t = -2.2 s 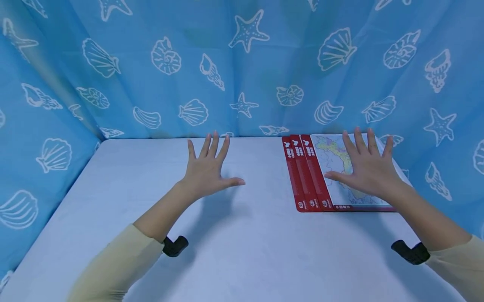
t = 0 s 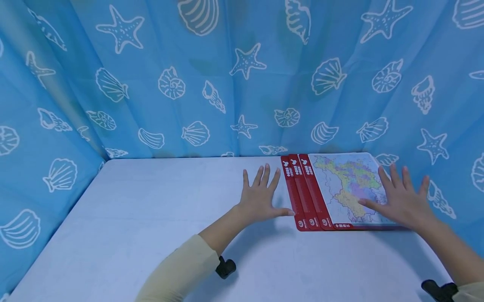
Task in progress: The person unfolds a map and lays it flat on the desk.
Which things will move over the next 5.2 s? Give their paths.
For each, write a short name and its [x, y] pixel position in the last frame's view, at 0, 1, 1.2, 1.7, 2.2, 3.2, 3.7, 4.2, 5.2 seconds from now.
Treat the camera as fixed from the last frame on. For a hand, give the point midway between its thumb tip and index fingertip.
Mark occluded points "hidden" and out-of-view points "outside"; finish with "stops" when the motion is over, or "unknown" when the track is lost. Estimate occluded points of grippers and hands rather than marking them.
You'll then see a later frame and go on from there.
right hand: [368, 182] [378, 190] [379, 191] [383, 196] [388, 203] [384, 206] [385, 204] [384, 205] [389, 199]

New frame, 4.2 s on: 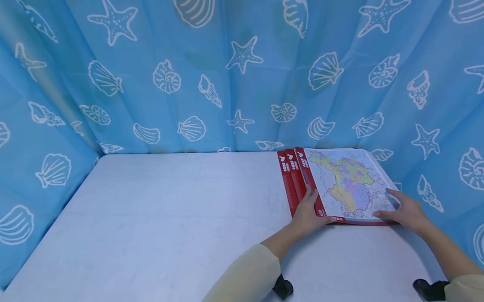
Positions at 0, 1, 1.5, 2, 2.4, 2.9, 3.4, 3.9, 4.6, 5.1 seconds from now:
red-edged folding map: [344, 184] [347, 183] [345, 183] [341, 181] [337, 179] [328, 176] [310, 174] [294, 170] [270, 167] [259, 163]
left hand: [326, 200] [319, 195] [315, 194] [311, 191] [306, 190] [294, 187] [274, 184] [259, 183] [236, 183] [225, 181]

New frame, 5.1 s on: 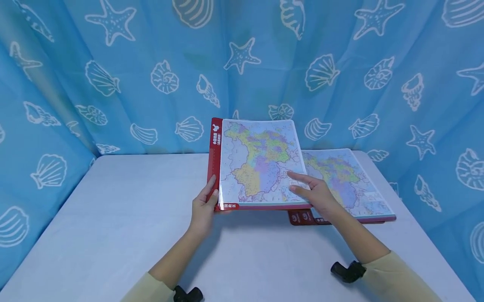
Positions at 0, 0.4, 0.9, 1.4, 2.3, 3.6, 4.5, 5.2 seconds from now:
red-edged folding map: [256, 164] [249, 163] [231, 159] [223, 161] [212, 165] [202, 170] stops
left hand: [223, 181] [214, 182] [196, 182] [180, 188] [163, 187] [134, 191] [112, 190] [94, 195]
right hand: [291, 177] [284, 177] [268, 171] [258, 171] [257, 166] [278, 159] [292, 164] [298, 172]

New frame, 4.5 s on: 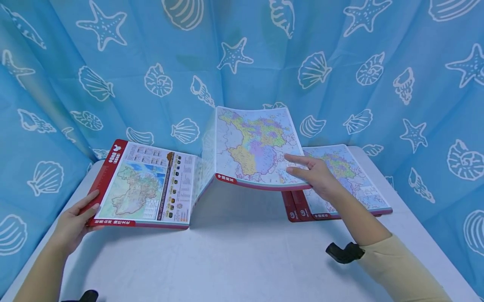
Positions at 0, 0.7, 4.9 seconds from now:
left hand: [110, 194] [91, 199] unknown
right hand: [288, 161] [294, 170] [336, 176]

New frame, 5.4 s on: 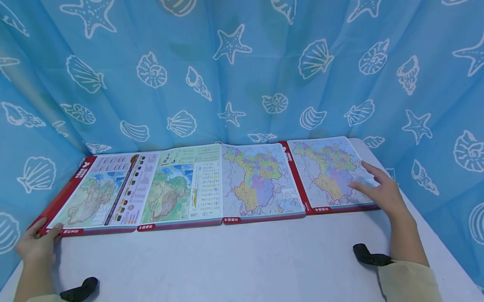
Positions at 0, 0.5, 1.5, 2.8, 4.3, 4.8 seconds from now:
right hand: [356, 170] [363, 179] [363, 182] [375, 182] stops

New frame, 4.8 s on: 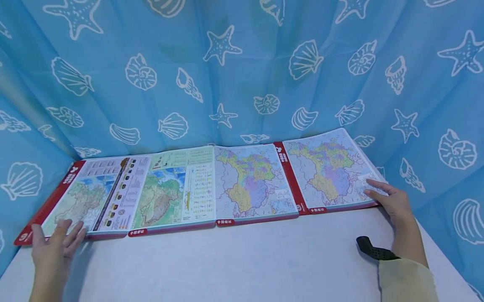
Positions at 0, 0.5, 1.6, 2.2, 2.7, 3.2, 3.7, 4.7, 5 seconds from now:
left hand: [60, 217] [114, 192] [200, 184] [248, 184] [273, 180] [286, 177] [301, 181] [303, 178] [310, 179]

